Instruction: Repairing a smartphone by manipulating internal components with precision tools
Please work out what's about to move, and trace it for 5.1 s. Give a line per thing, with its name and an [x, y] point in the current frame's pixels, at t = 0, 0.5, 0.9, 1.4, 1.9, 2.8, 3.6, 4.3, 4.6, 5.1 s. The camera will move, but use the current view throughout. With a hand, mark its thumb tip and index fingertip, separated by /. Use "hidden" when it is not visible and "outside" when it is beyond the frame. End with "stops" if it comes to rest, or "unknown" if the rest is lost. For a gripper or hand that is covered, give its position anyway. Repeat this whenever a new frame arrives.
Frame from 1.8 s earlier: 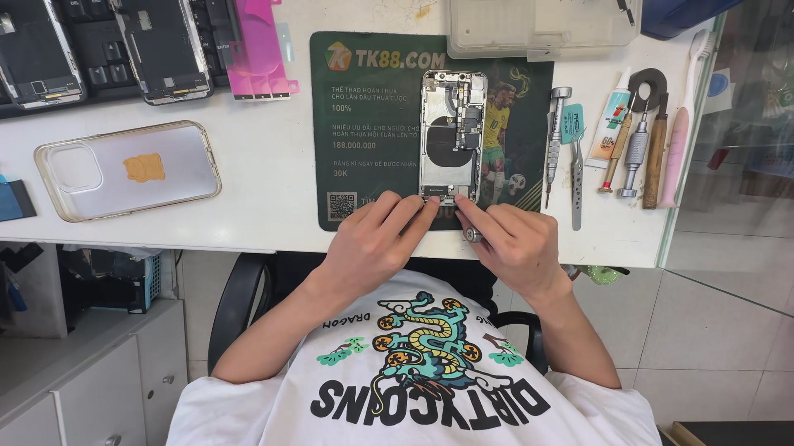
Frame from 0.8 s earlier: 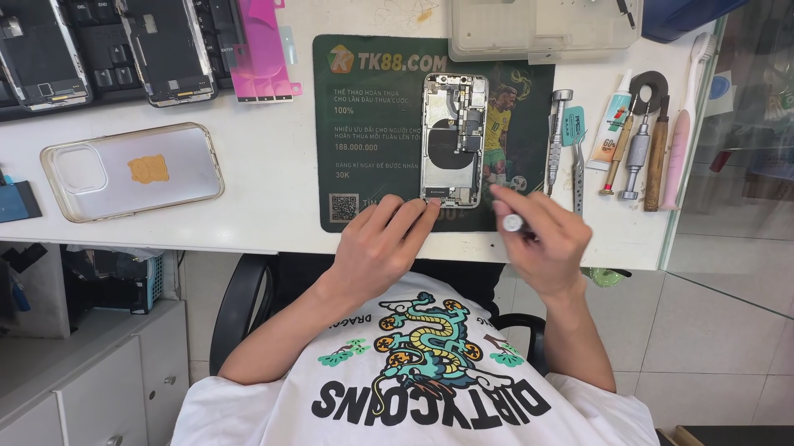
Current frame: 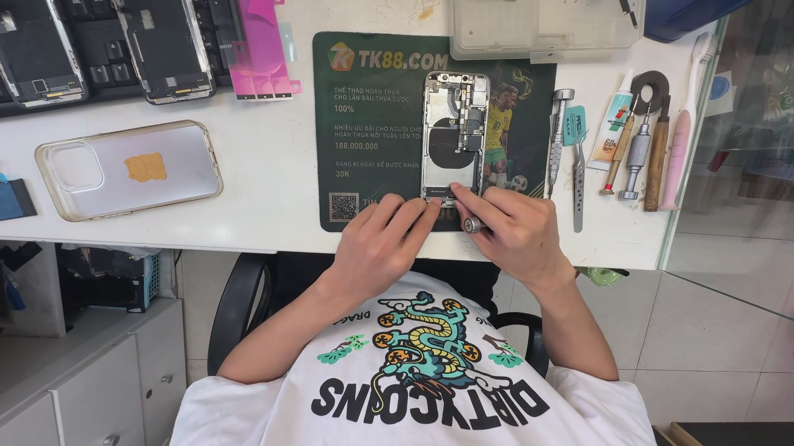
silver precision screwdriver with grooved grip: [470, 222] [470, 225] [572, 220] [546, 89] [551, 64] [720, 51] [561, 130] [484, 160] [475, 159] [473, 160]
left hand: [416, 207]/[434, 207] [416, 208]/[434, 208] [416, 208]/[435, 207] [425, 207]/[434, 201] [449, 230]/[437, 202] [445, 222]/[440, 202] [442, 217]/[439, 201] [442, 213]/[437, 203] [437, 211]/[437, 202] [438, 208]/[434, 205]
right hand: [466, 196]/[456, 192] [466, 203]/[454, 195] [564, 195]/[524, 172] [493, 101]/[521, 56] [527, 64]/[600, 3] [753, 39]/[724, 45] [544, 126]/[594, 85] [464, 160]/[495, 111] [456, 156]/[491, 110] [454, 160]/[489, 112]

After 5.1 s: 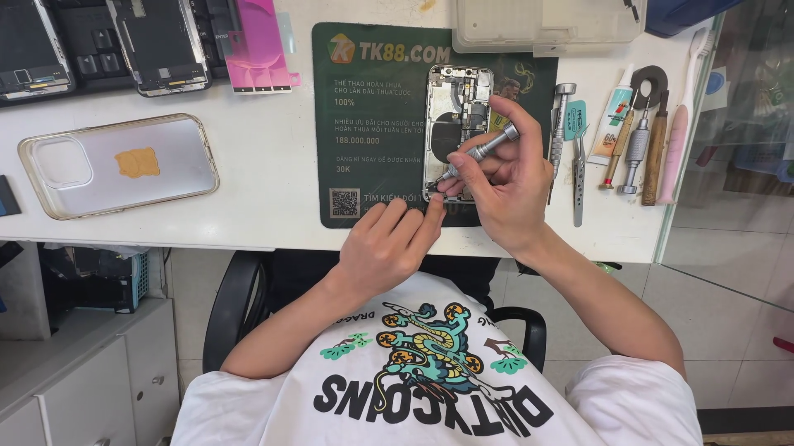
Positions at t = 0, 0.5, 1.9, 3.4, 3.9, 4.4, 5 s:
silver precision screwdriver with grooved grip: [475, 155] [476, 157] [477, 174] hidden hidden hidden hidden
left hand: [439, 204]/[436, 201] [439, 206]/[437, 199] [435, 212]/[439, 204] [423, 213]/[413, 238] [425, 209]/[426, 211] [417, 207]/[412, 234] [414, 209]/[412, 236]
right hand: [455, 155]/[492, 106] [458, 154]/[496, 107] [461, 176]/[498, 132] [421, 195]/[438, 182] [431, 197]/[429, 174] [423, 192]/[462, 202] [417, 194]/[434, 181]

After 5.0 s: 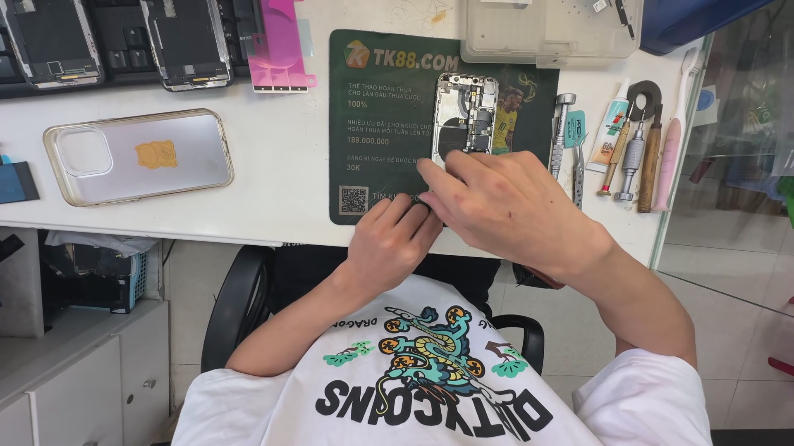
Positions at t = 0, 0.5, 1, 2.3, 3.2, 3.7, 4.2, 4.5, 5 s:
silver precision screwdriver with grooved grip: hidden hidden hidden [486, 234] [541, 99] [475, 75] [485, 77] [515, 100] [520, 97]
left hand: [423, 206]/[419, 232] [436, 203]/[444, 194] [428, 198]/[435, 201] [434, 207]/[444, 202] [445, 211]/[438, 200] [393, 126]/[386, 117] [414, 118]/[413, 100] [461, 139]/[454, 120] [464, 132]/[458, 123]
right hand: [426, 190]/[444, 178] [431, 178]/[475, 187] [442, 182]/[430, 159] [488, 203]/[478, 205] [514, 100]/[505, 85] [453, 89]/[496, 19] [462, 90]/[509, 18] [499, 101]/[545, 44] [504, 96]/[548, 47]

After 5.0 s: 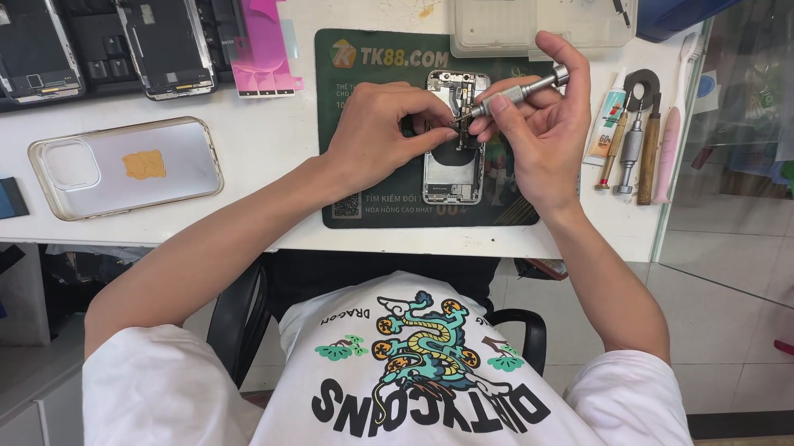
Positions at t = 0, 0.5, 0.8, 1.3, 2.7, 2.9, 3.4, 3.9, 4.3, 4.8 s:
silver precision screwdriver with grooved grip: [511, 97] [509, 98] [508, 98] [507, 100] [508, 102] [509, 101] [507, 103] [505, 107] [461, 189] [457, 186]
left hand: [456, 133]/[449, 124] [453, 132]/[446, 129] [451, 133]/[446, 130] [449, 131]/[443, 132] [451, 132]/[439, 137] [451, 131]/[439, 136] [451, 131]/[439, 138] [448, 142]/[442, 133] stops
right hand: [494, 96]/[538, 44] [491, 100]/[535, 46] [489, 102]/[535, 46] [489, 103]/[533, 49] [488, 106]/[536, 49] [491, 104]/[537, 50] [488, 105]/[534, 51] [488, 108]/[536, 53] [451, 197]/[466, 164] [447, 195]/[458, 158]

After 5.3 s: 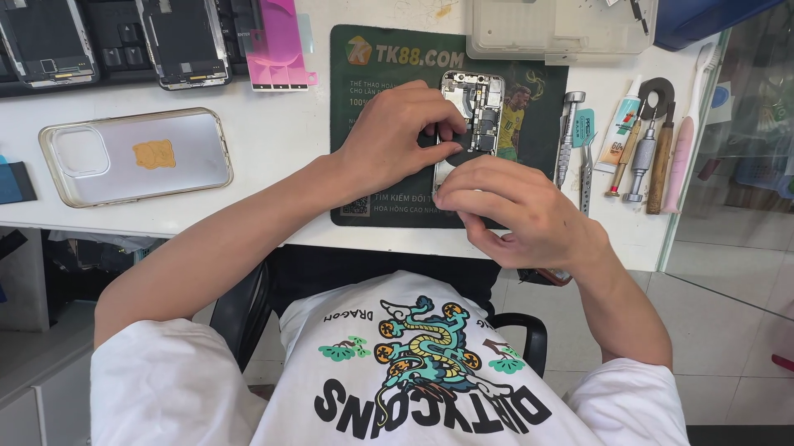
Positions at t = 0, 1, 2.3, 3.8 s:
right hand: [461, 200]/[442, 205] [474, 201]/[444, 202] [426, 209]/[409, 179] [648, 154]/[660, 134]

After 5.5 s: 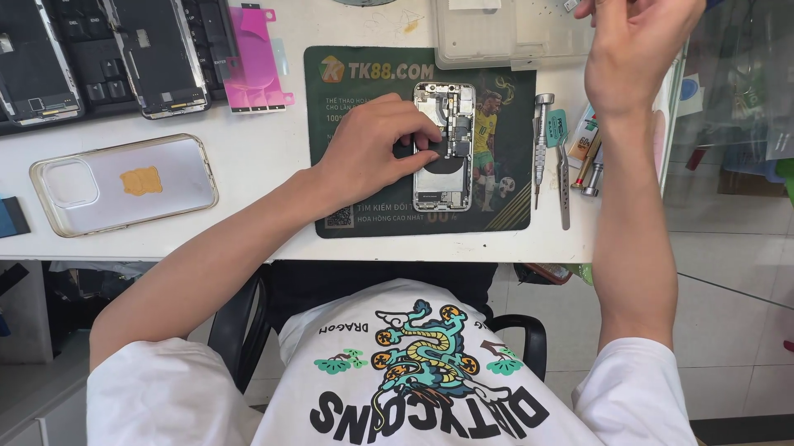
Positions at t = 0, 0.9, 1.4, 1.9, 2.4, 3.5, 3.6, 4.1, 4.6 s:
silver precision screwdriver with thick handle: hidden outside outside outside outside outside outside [512, 113] [503, 119]
left hand: [436, 155]/[437, 142] [437, 144]/[436, 144] [436, 144]/[436, 144] [437, 144]/[436, 145] [436, 144]/[436, 145] [435, 143]/[435, 144] [435, 143]/[436, 144] [456, 159]/[452, 138] [449, 152]/[446, 148]

